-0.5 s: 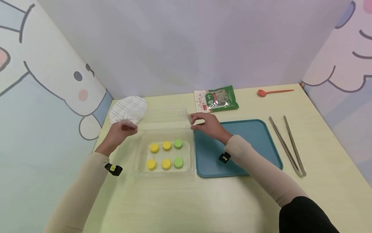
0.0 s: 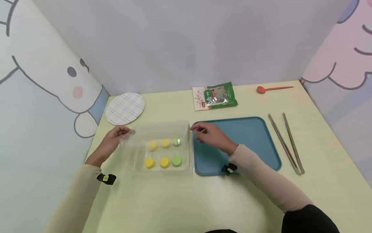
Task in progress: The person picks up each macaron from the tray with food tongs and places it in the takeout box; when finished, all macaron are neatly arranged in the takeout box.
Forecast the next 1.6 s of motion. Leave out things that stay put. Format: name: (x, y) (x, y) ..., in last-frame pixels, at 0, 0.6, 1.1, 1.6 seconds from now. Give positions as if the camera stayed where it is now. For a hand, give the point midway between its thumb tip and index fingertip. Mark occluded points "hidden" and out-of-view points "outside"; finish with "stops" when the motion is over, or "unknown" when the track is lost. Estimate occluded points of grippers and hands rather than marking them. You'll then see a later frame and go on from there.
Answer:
left hand: (127, 133) (130, 144) (129, 169) (131, 171)
right hand: (192, 132) (196, 144) (192, 158) (190, 162)

